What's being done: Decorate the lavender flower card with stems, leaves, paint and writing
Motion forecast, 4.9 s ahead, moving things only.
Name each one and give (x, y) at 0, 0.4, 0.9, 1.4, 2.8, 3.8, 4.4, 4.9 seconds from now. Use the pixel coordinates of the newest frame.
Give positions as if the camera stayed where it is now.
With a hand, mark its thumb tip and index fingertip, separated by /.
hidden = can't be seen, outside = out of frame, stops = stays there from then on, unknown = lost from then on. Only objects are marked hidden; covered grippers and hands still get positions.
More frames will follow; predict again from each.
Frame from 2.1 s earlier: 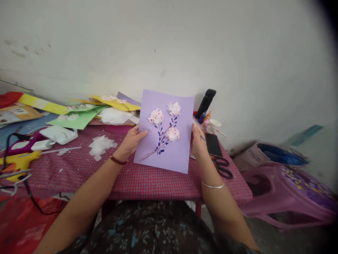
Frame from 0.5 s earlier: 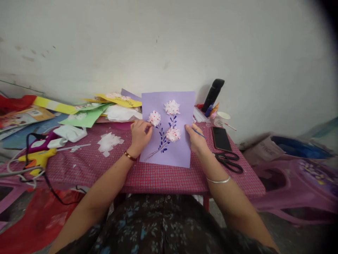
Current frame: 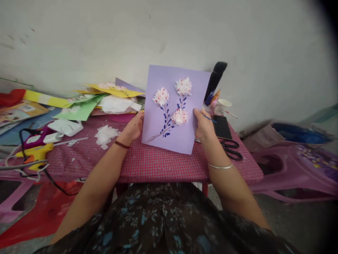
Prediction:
lavender flower card: (174, 109) (170, 103) (147, 97) (155, 102) (137, 103) (151, 95) (167, 106) (161, 119)
thin blue paintbrush: (206, 116) (211, 117) (207, 114) (203, 114) hidden (203, 119) (208, 122) (201, 123)
left hand: (144, 110)/(149, 117) (156, 122)/(157, 119) (143, 113)/(145, 111) (147, 117)/(148, 116) (135, 121)/(131, 121) (137, 110)/(142, 114) (152, 117)/(154, 122) (151, 121)/(154, 128)
right hand: (193, 108)/(192, 108) (199, 104)/(195, 110) (200, 103)/(197, 112) (198, 104)/(193, 114) unknown

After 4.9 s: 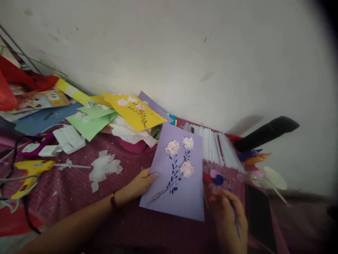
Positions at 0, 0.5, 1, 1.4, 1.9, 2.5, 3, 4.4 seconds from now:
lavender flower card: (176, 171) (178, 165) (179, 169) (179, 165) (183, 164) (179, 174) (175, 175) (175, 178)
thin blue paintbrush: (232, 208) (231, 198) (243, 219) (234, 214) (227, 213) (223, 208) (258, 218) (232, 201)
left hand: (162, 174)/(163, 178) (163, 174)/(162, 174) (163, 175)/(162, 175) (162, 174)/(161, 173) (162, 174)/(160, 176) (161, 181)/(160, 175) stops
right hand: (223, 195)/(220, 192) (247, 204)/(230, 193) (234, 198)/(227, 197) (223, 197)/(218, 196) (218, 195)/(212, 188) (213, 197)/(207, 199) (273, 223)/(243, 196) (243, 204)/(225, 196)

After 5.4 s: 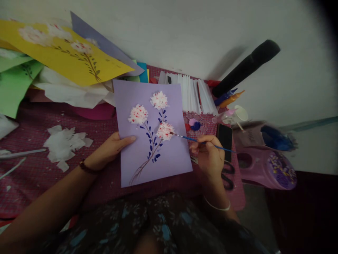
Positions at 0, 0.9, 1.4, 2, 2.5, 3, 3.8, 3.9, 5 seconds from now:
thin blue paintbrush: (196, 140) (197, 127) (186, 116) (195, 111) (191, 112) (200, 109) (189, 110) (190, 110) (185, 113)
left hand: (137, 138)/(139, 140) (140, 142)/(143, 143) (141, 144)/(142, 149) (140, 144)/(143, 147) (141, 144)/(143, 147) (141, 144)/(144, 145) (141, 145)/(145, 145) (141, 145)/(145, 145) (141, 146)/(144, 149)
right hand: (203, 142)/(197, 142) (204, 130)/(199, 130) (190, 117)/(185, 118) (202, 113)/(198, 113) (200, 110)/(196, 112) (212, 105)/(205, 110) (192, 111)/(191, 109) (193, 111)/(192, 110) (194, 111)/(190, 114)

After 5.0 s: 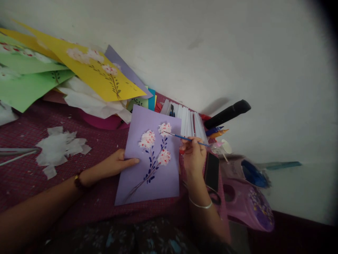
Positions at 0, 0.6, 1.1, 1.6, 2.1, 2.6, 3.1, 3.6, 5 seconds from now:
lavender flower card: (152, 155) (151, 157) (152, 157) (152, 157) (151, 158) (151, 156) (149, 157) (148, 164) (147, 169)
thin blue paintbrush: (185, 138) (177, 142) (188, 144) (182, 144) (178, 143) (191, 141) (188, 141) (184, 143) (191, 142)
left hand: (141, 162)/(140, 165) (141, 164)/(140, 168) (141, 164)/(139, 168) (142, 165)/(139, 169) (142, 165)/(138, 170) (141, 164)/(140, 167) (138, 155)/(139, 157) (138, 159)/(139, 158) (136, 161)/(139, 159)
right hand: (193, 139)/(189, 140) (180, 146)/(175, 144) (194, 145)/(189, 144) (182, 146)/(177, 142) (179, 145)/(174, 143) (199, 142)/(192, 141) (195, 141)/(189, 142) (186, 142)/(179, 142) (199, 139)/(191, 142)

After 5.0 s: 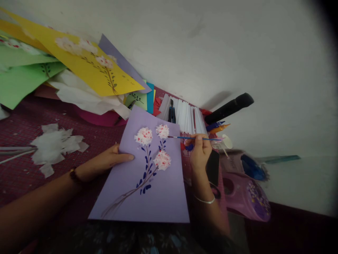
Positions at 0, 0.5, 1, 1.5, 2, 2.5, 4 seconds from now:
thin blue paintbrush: (191, 138) (189, 138) (190, 138) (183, 140) (182, 140) (192, 138) (175, 145)
right hand: (199, 134)/(192, 138) (196, 135)/(188, 138) (199, 135)/(191, 139) (188, 137)/(182, 139) (186, 137)/(180, 139) (201, 136)/(193, 139) (178, 143)/(173, 143)

